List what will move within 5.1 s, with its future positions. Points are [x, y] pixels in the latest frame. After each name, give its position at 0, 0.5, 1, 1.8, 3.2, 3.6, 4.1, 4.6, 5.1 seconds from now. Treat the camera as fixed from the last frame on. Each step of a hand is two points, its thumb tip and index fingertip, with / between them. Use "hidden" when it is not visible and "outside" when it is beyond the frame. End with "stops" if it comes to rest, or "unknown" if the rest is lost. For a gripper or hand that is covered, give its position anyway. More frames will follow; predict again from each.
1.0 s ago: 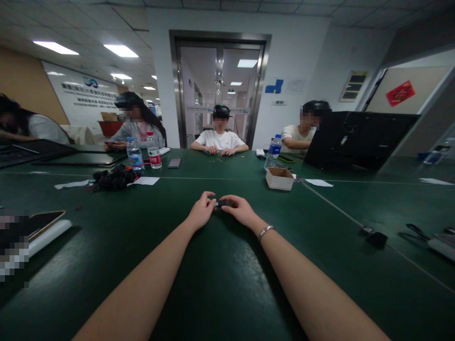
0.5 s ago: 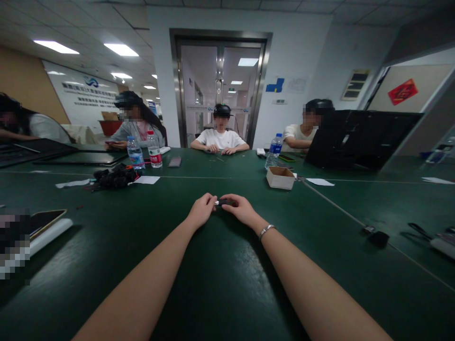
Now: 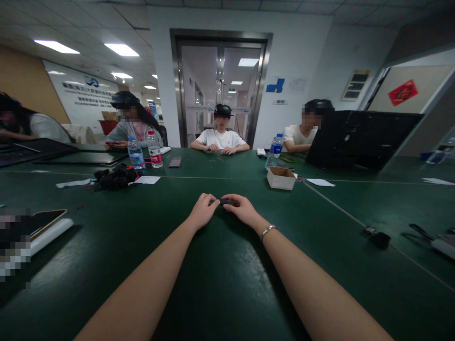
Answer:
small black USB drive with metal plug: [224, 201] [224, 201] [225, 201] [224, 202] [223, 201] [218, 192] [140, 207] hidden hidden
left hand: [218, 198]/[218, 204] [218, 198]/[217, 207] [218, 197]/[217, 206] [218, 198]/[216, 207] [216, 194]/[217, 203] [212, 185]/[221, 188] [142, 207]/[141, 206] [88, 226]/[84, 229] [85, 221]/[87, 217]
right hand: [224, 207]/[221, 199] [223, 206]/[221, 200] [223, 206]/[220, 199] [224, 207]/[221, 199] [223, 205]/[221, 198] [219, 193]/[223, 188] [303, 209]/[302, 200] [341, 215]/[340, 214] [341, 217]/[339, 220]

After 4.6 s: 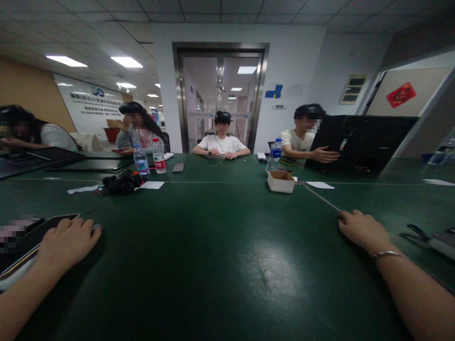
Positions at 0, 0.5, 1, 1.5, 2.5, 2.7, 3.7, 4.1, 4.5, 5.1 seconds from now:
left hand: [98, 230]/[94, 232] [96, 225]/[97, 221] [97, 226]/[98, 223] unknown
right hand: [340, 217]/[339, 216] [340, 219]/[339, 222] [357, 220]/[359, 230] [301, 206]/[300, 210] [229, 195]/[225, 200] [241, 187]/[239, 185] [229, 212]/[228, 208] [229, 211]/[231, 205] [231, 213]/[233, 203] [231, 207]/[231, 205]

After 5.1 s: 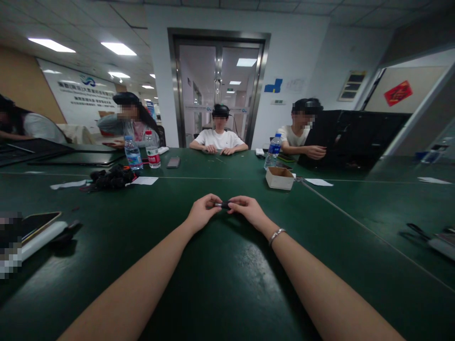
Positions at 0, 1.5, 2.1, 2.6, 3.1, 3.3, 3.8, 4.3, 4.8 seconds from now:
left hand: [222, 208]/[221, 202] [218, 199]/[219, 210] [220, 206]/[218, 199] [220, 201]/[220, 208] [221, 204]/[220, 209] [220, 202]/[220, 208] [221, 206]/[220, 206] [222, 206]/[220, 206] [220, 201]/[221, 209]

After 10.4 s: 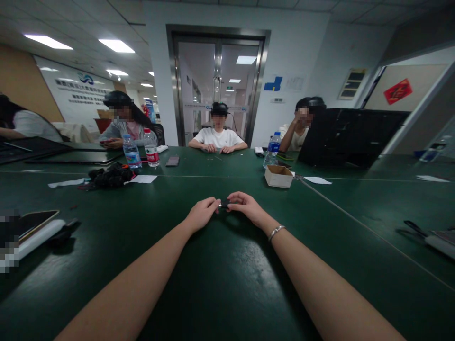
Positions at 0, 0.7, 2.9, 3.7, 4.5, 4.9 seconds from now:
small black USB drive with metal plug: [70, 227] [70, 227] hidden hidden [161, 218] hidden
left hand: [220, 200]/[218, 211] [220, 201]/[218, 213] [88, 223]/[92, 221] [89, 223]/[94, 221] [168, 219]/[171, 218] [216, 206]/[217, 205]
right hand: [228, 207]/[229, 199] [217, 216]/[219, 211] [346, 204]/[340, 213] [335, 216]/[335, 221] [330, 213]/[333, 218] [329, 213]/[333, 215]

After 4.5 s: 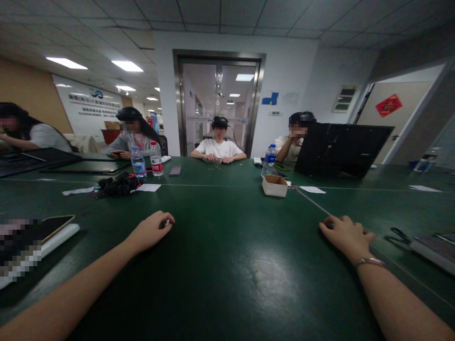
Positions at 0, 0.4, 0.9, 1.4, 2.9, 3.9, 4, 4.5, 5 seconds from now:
small black USB drive with metal plug: [166, 223] hidden hidden hidden [218, 207] [218, 205] stops
left hand: [172, 225]/[174, 224] [216, 213]/[217, 213] [219, 209]/[224, 210] [208, 203]/[209, 199] [216, 202]/[215, 199] [217, 201]/[214, 205] [217, 202]/[215, 204] [219, 204]/[217, 202] [220, 204]/[217, 200]
right hand: [322, 221]/[325, 226] [321, 220]/[325, 223] [303, 210]/[304, 199] [207, 223]/[206, 216] [220, 213]/[217, 207] [221, 210]/[223, 202] [221, 208]/[223, 202] [224, 201]/[222, 205] [224, 202]/[223, 203]

